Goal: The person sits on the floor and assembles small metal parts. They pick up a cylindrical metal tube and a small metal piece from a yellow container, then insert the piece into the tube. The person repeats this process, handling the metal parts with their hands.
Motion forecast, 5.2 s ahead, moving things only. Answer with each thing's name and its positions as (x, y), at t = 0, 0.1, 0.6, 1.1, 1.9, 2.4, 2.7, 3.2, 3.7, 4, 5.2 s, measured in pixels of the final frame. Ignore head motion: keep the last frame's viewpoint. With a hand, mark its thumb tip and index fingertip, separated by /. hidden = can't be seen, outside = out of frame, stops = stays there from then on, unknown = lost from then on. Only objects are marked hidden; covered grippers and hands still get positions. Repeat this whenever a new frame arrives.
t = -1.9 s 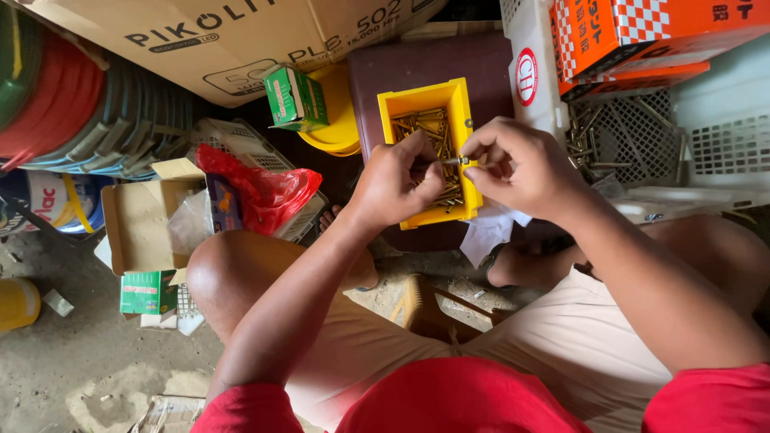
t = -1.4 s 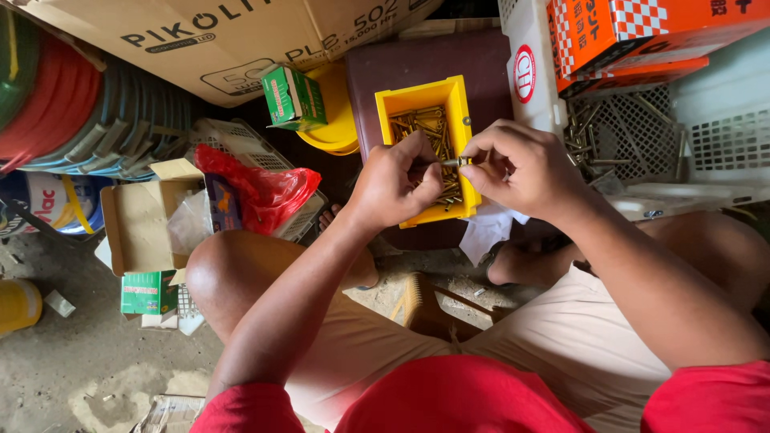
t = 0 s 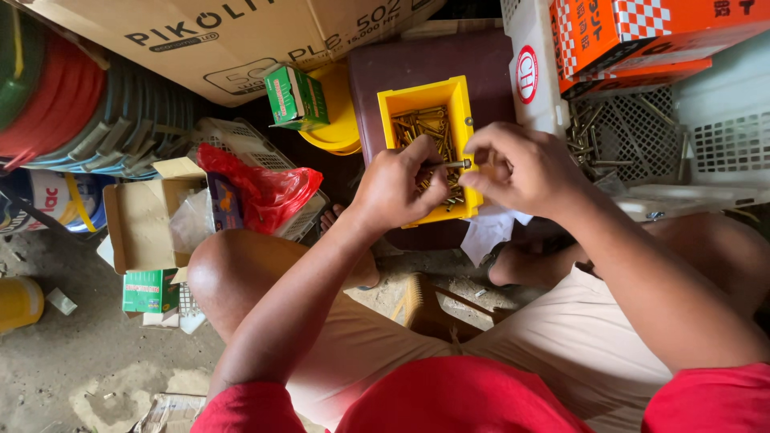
long metal bolt: (451, 165) (451, 164) (451, 162) (453, 161) (645, 107) hidden hidden hidden hidden hidden hidden
left hand: (446, 174)/(437, 168) (446, 174)/(437, 167) (442, 171)/(438, 168) (442, 169)/(442, 164) (411, 121)/(407, 131) (393, 116)/(389, 125) (374, 105)/(370, 118) (367, 109)/(362, 124) (377, 119)/(378, 121) (376, 119)/(377, 119) (413, 162)/(421, 153)
right hand: (462, 175)/(469, 151) (462, 174)/(469, 146) (459, 178)/(468, 146) (459, 178)/(467, 142) (663, 72)/(679, 59) (632, 87)/(632, 71) (622, 79)/(627, 66) (531, 111)/(529, 105) (427, 175)/(425, 182) (418, 144)/(419, 158) (438, 137)/(436, 137)

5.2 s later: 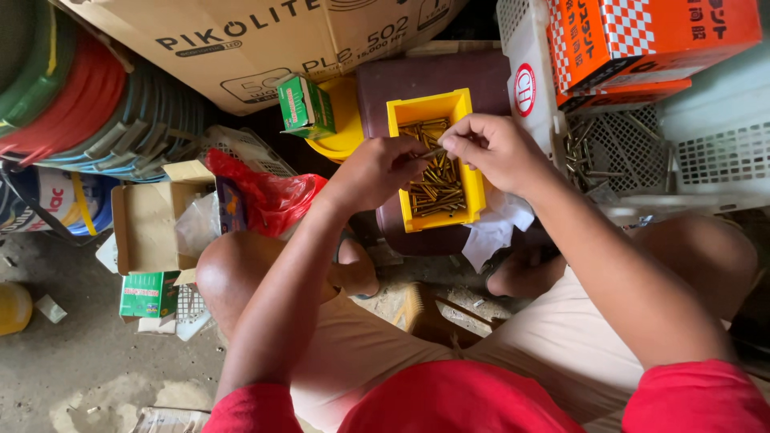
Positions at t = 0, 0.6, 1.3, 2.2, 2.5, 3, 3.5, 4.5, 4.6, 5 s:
long metal bolt: (433, 153) (433, 141) (407, 96) (399, 98) (404, 98) (414, 113) (453, 146) (457, 144) (457, 142) (426, 114)
left hand: (423, 164)/(430, 157) (408, 150)/(417, 140) (396, 125)/(404, 116) (390, 127)/(400, 123) (393, 126)/(408, 127) (402, 138)/(413, 134) (430, 165)/(440, 161) (440, 161)/(452, 167) (440, 160)/(451, 166) (414, 133)/(429, 136)
right hand: (446, 142)/(444, 142) (490, 122)/(481, 121) (481, 123)/(478, 119) (432, 145)/(436, 149) (429, 136)/(434, 141) (441, 130)/(433, 120) (461, 137)/(458, 126) (474, 130)/(451, 120) (484, 126)/(458, 113) (481, 126)/(464, 119)

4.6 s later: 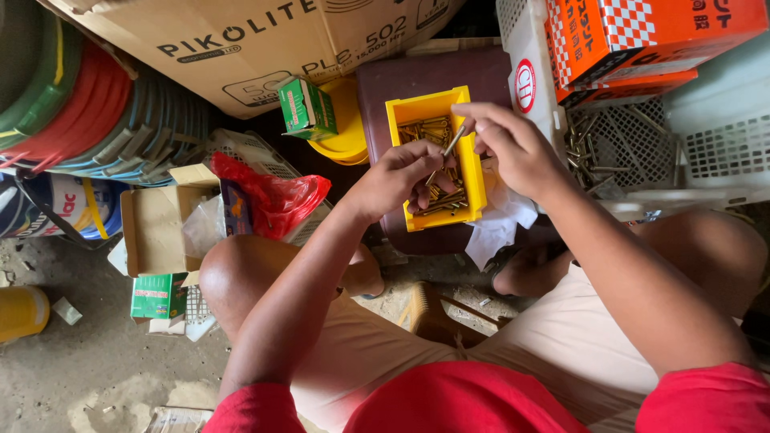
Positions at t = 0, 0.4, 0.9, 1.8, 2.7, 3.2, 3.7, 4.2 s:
long metal bolt: (455, 141) (422, 113) (405, 103) (404, 99) (403, 100) (406, 102) (455, 143) (460, 150)
thin brass bolt: hidden hidden hidden hidden hidden (420, 149) (492, 115) (470, 141)
left hand: (437, 159)/(449, 165) (410, 133)/(426, 135) (395, 124)/(410, 126) (392, 121)/(407, 124) (392, 120)/(407, 124) (394, 122)/(410, 126) (439, 158)/(447, 166) (445, 158)/(456, 159)
right hand: (480, 124)/(455, 111) (478, 124)/(461, 117) (450, 151)/(444, 147) (434, 160)/(437, 172) (421, 159)/(415, 153) (423, 148)/(416, 132) (500, 113)/(495, 104) (465, 151)/(467, 119)

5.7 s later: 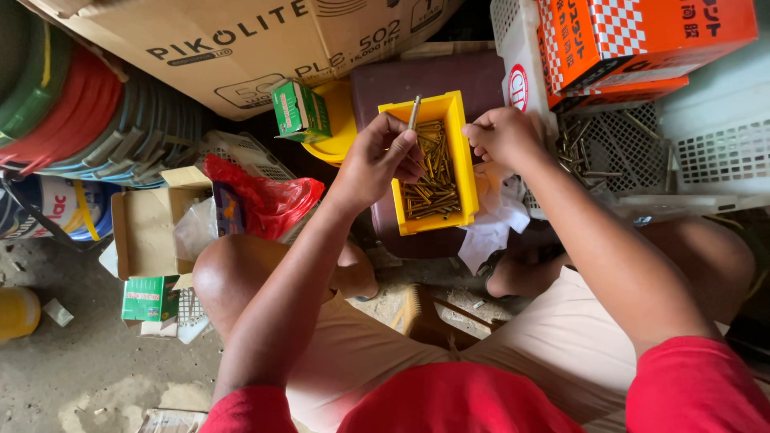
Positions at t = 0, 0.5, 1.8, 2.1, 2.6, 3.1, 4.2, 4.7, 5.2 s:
long metal bolt: (414, 114) (418, 115) (431, 131) (439, 139) (437, 136) (416, 130) (377, 97) (377, 99) (390, 108)
small metal nut: hidden hidden hidden (454, 127) (447, 127) (429, 119) (384, 83) (385, 87) (397, 97)
left hand: (411, 134)/(415, 138) (415, 135)/(416, 140) (423, 149)/(423, 149) (428, 154)/(429, 150) (428, 151)/(427, 148) (410, 142)/(409, 151) (357, 101)/(384, 120) (359, 102)/(386, 122) (378, 117)/(390, 117)
right hand: (468, 131)/(468, 139) (470, 123)/(471, 129) (468, 105)/(460, 112) (458, 120)/(458, 130) (450, 127)/(447, 118) (427, 116)/(430, 113) (431, 131)/(432, 134) (436, 132)/(436, 136) (410, 146)/(411, 143)

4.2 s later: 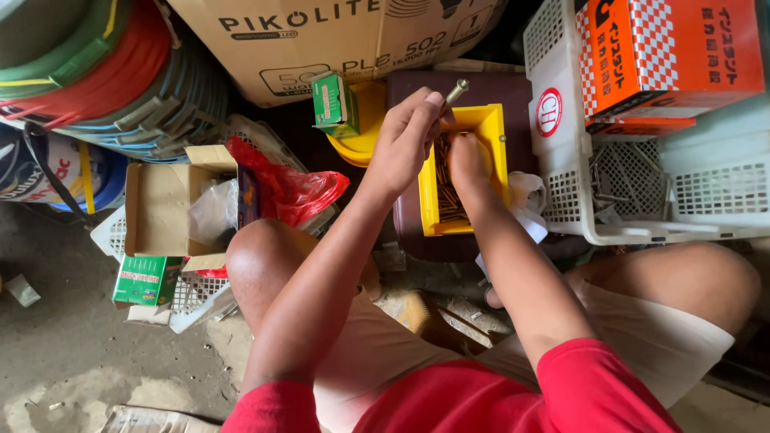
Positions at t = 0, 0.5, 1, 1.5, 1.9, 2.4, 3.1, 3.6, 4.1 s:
long metal bolt: (454, 96) (453, 99) (469, 108) (501, 158) (508, 166) (507, 170) (498, 183) (496, 199) (493, 197)
small metal nut: (463, 84) (463, 88) (478, 98) (516, 155) (526, 163) (523, 169) (513, 181) (513, 200) (511, 196)
left hand: (435, 97)/(455, 119) (437, 98)/(456, 122) (457, 114)/(466, 116) (493, 162)/(486, 167) (495, 170)/(489, 176) (495, 174)/(493, 171) (485, 192)/(481, 185) (482, 206)/(478, 198) (478, 201)/(475, 195)
right hand: (459, 142)/(458, 146) (459, 144)/(457, 149) (449, 151)/(449, 149) (537, 156)/(537, 143) (535, 165)/(532, 155) (530, 168)/(529, 162) (532, 187)/(531, 167) (516, 187)/(522, 204) (515, 203)/(513, 187)

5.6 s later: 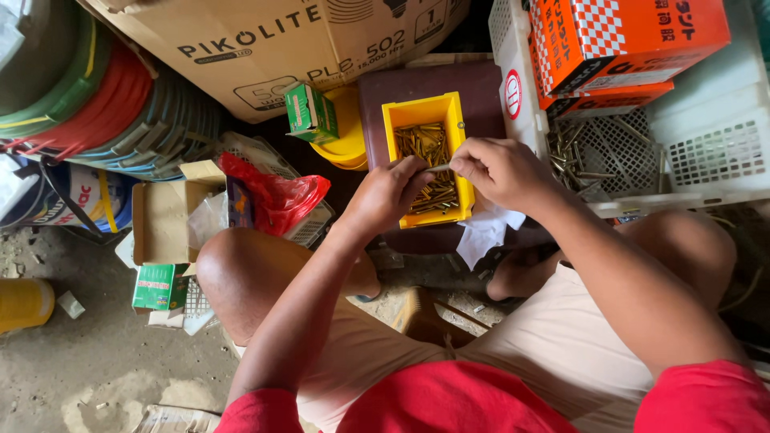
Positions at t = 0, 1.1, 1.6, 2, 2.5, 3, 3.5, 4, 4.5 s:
long metal bolt: (438, 168) (443, 170) (584, 115) hidden hidden hidden hidden hidden hidden
long metal bolt: hidden hidden hidden hidden hidden hidden (385, 101) (357, 86) (347, 87)
left hand: (428, 176)/(427, 170) (430, 176)/(429, 172) (411, 149)/(408, 148) (397, 140)/(389, 144) (390, 134)/(385, 129) (385, 132)/(384, 127) (399, 122)/(404, 123) (371, 109)/(380, 110) (361, 107)/(371, 108)
right hand: (454, 161)/(458, 164) (452, 171)/(457, 160) (600, 82)/(604, 78) (569, 112)/(575, 100) (425, 162)/(422, 165) (433, 149)/(436, 154) (409, 134)/(407, 133) (429, 138)/(433, 142) (416, 143)/(416, 137)

